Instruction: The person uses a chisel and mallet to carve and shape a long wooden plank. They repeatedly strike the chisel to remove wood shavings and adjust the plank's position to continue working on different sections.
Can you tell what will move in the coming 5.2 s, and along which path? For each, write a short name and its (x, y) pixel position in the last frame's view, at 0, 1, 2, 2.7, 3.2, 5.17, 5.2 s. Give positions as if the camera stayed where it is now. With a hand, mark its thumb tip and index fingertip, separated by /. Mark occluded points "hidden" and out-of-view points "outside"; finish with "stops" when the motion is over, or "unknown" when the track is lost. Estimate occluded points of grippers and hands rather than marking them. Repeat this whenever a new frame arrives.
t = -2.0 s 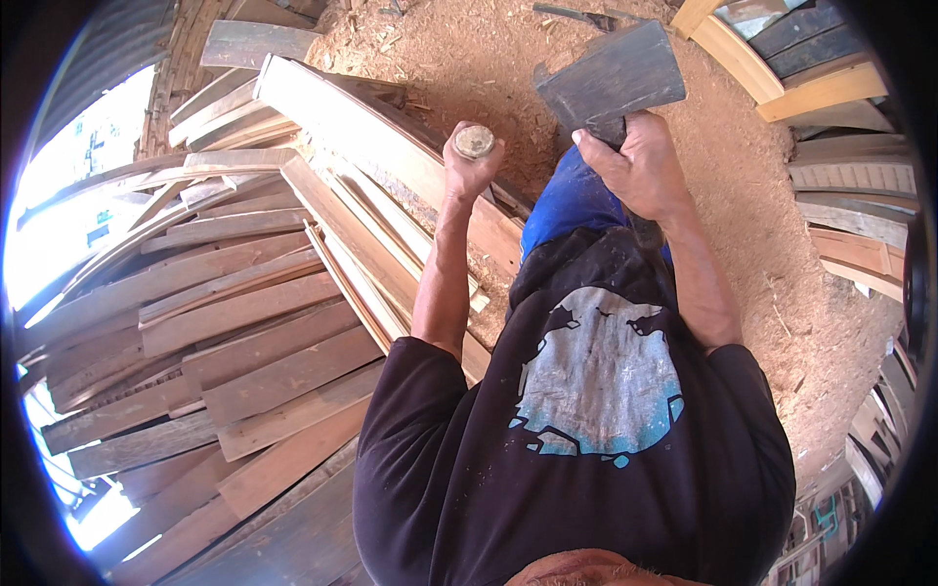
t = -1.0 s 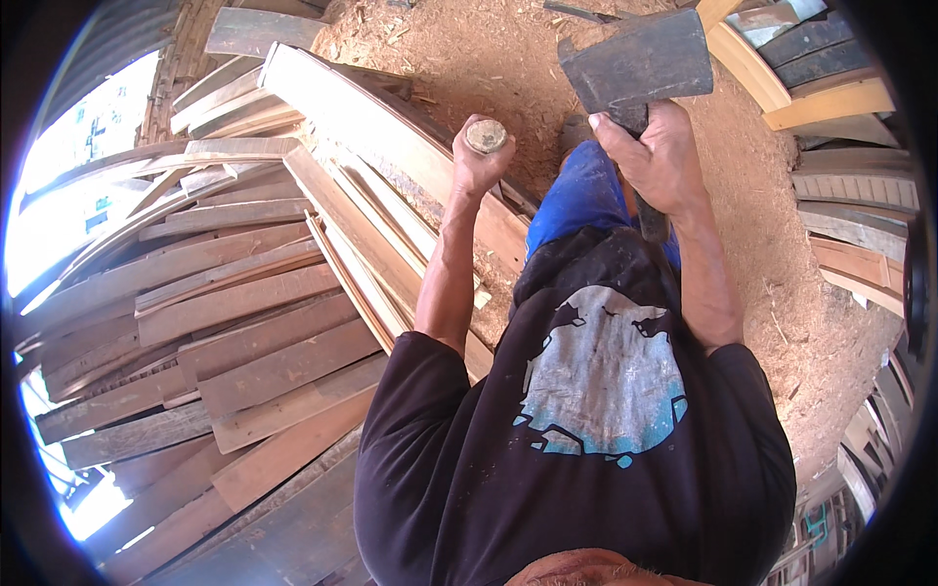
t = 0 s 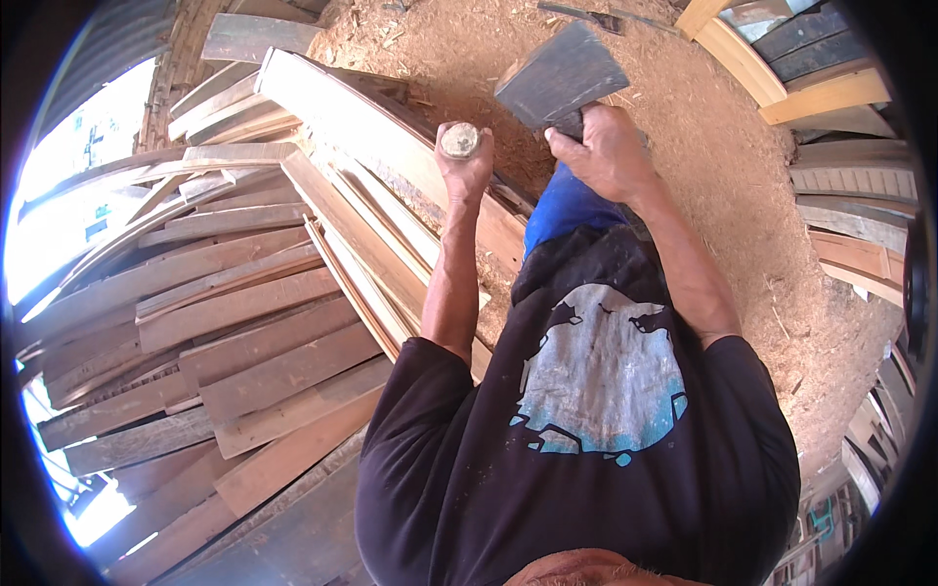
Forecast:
dark wooden mallet: (563, 81) (564, 80) (577, 77) (534, 111) (586, 82) (547, 116) (537, 131)
wooden-handled chisel: (460, 142) (491, 142) (474, 137) (455, 143) (484, 143) (514, 158) (514, 165)
left hand: (489, 130)/(471, 128) (515, 144)/(505, 136) (501, 134)/(486, 129) (481, 134)/(467, 131) (512, 142)/(499, 137) (539, 163)/(529, 148) (542, 166)/(532, 148)
right hand: (554, 136)/(563, 119) (554, 133)/(565, 129) (558, 127)/(568, 111) (540, 160)/(552, 145) (568, 135)/(574, 117) (556, 166)/(569, 154) (557, 171)/(571, 159)

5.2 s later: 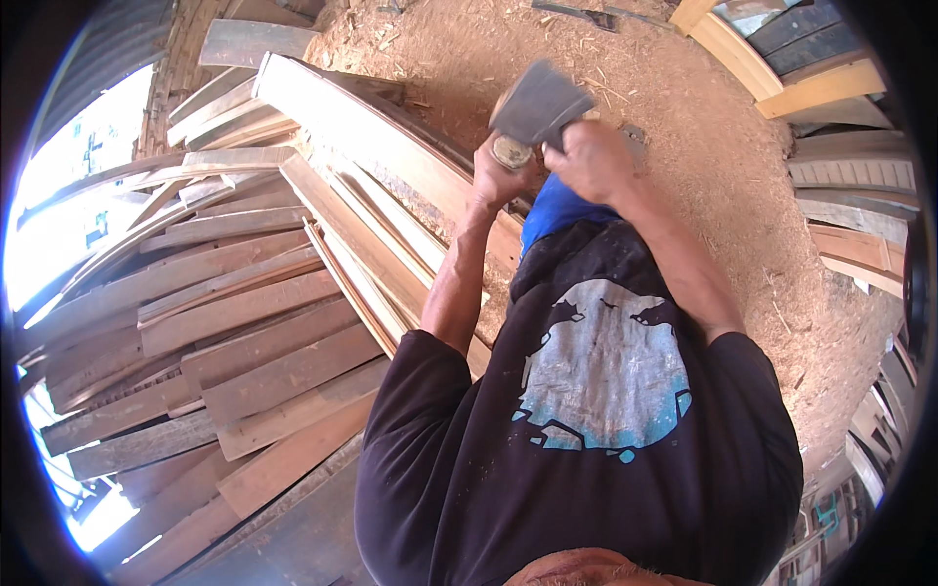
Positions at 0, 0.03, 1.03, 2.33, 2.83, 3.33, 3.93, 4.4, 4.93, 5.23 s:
dark wooden mallet: (541, 107) (531, 123) (534, 135) (642, 116) (686, 121) (644, 97) (535, 31) (513, 22) outside outside
wooden-handled chisel: (510, 151) (510, 158) (516, 173) (664, 185) (720, 176) hidden hidden hidden (489, 18) (428, 32)
long pale wooden plank: (406, 157) (406, 157) (406, 157) (403, 165) (413, 171) (399, 154) (363, 120) (350, 117) (334, 118) (338, 125)
left hand: (535, 155)/(525, 140) (537, 158)/(527, 141) (543, 163)/(534, 146) (458, 171)/(401, 179) (469, 188)/(411, 196) (484, 182)/(426, 195) (413, 124)/(383, 131) (378, 109)/(354, 122) (349, 116)/(322, 131) (354, 119)/(327, 136)
right hand: (550, 156)/(564, 145) (552, 161)/(566, 150) (556, 167)/(574, 160) (644, 153)/(643, 148) (700, 151)/(700, 140) (663, 123)/(663, 111) (558, 47)/(565, 35) (530, 35)/(543, 27) (468, 13)/(479, 11) (413, 15)/(419, 21)

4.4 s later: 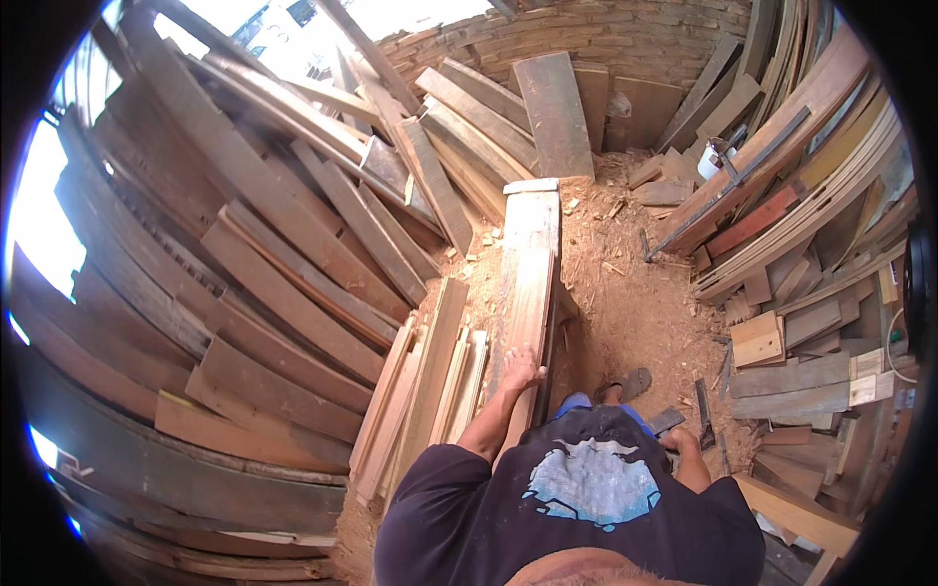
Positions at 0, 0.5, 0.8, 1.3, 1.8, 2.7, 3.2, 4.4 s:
dark wooden mallet: (664, 422) (671, 381) (657, 377) (625, 344) (592, 321) (633, 271) (575, 221) (654, 305)
wooden-handled chisel: hidden (655, 425) (622, 419) (589, 401) (534, 238) (553, 219) (547, 228) (554, 260)
long pale wooden plank: (526, 337) (520, 311) (515, 312) (525, 333) stops
left hand: (543, 368)/(523, 342) (526, 336)/(502, 309) (525, 336)/(499, 305) (576, 395)/(608, 377) (552, 250)/(550, 240) (566, 225)/(564, 217) (564, 234)/(565, 219) (570, 274)/(566, 264)
right hand: (654, 449)/(668, 444) (656, 406)/(662, 406) (636, 391)/(633, 393) (604, 361)/(605, 353) (554, 326)/(562, 324) (577, 268)/(583, 264) (564, 251)/(569, 250) (593, 297)/(598, 299)

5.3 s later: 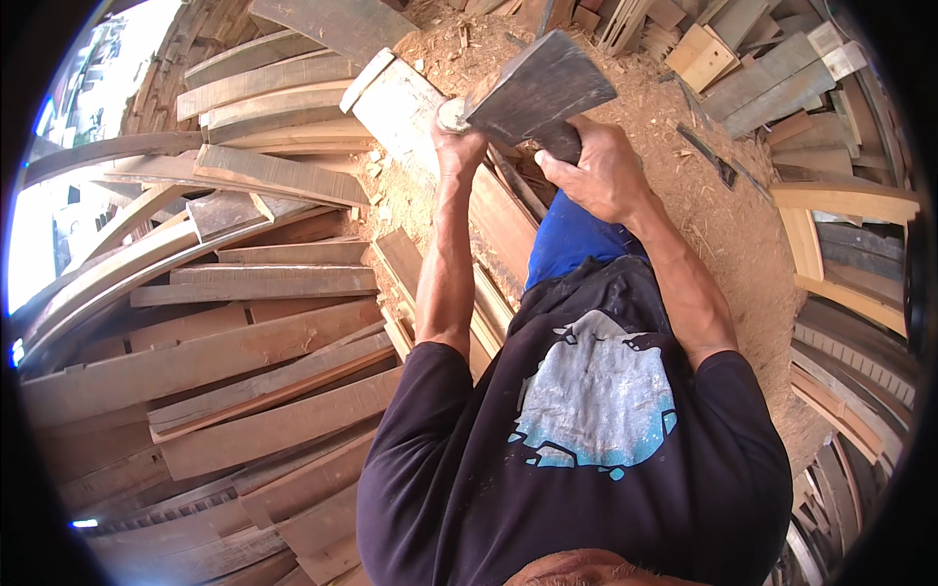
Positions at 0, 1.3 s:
dark wooden mallet: (539, 91) (602, 76)
right hand: (545, 154)/(543, 118) (589, 147)/(591, 128)

